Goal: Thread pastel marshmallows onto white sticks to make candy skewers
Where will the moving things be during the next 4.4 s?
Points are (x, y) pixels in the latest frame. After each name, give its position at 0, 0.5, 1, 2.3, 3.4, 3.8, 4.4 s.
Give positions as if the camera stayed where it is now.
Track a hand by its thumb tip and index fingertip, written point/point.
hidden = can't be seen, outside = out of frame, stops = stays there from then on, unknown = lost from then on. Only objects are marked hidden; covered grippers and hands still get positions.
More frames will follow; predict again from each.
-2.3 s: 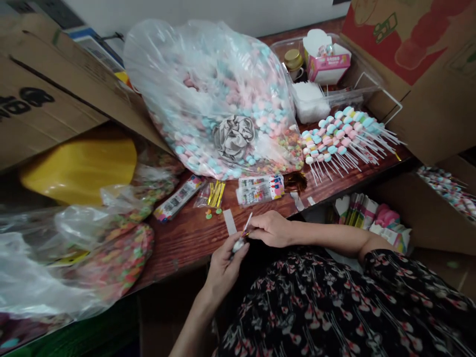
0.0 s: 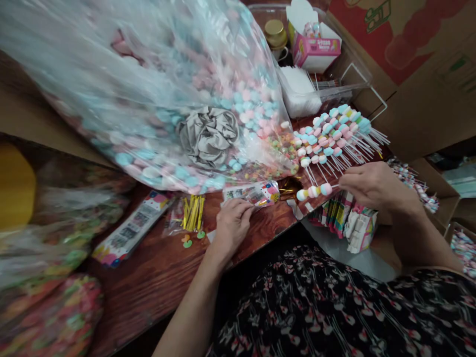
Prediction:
pastel marshmallow skewer: (315, 191) (292, 186) (287, 193) (270, 209) (245, 234) hidden hidden
clear printed candy wrapper: (257, 197) (254, 202) (258, 203) (261, 212) (242, 236) hidden hidden
left hand: (252, 208)/(256, 210) (250, 208)/(250, 209) (256, 207)/(259, 208) (276, 219)/(264, 214) (252, 212)/(253, 222) (266, 228)/(260, 236) (271, 250)/(272, 249)
right hand: (343, 188)/(343, 194) (320, 186)/(320, 190) (316, 191)/(312, 194) (296, 195)/(297, 198) (262, 216)/(245, 210) (260, 218)/(261, 218) (271, 243)/(277, 244)

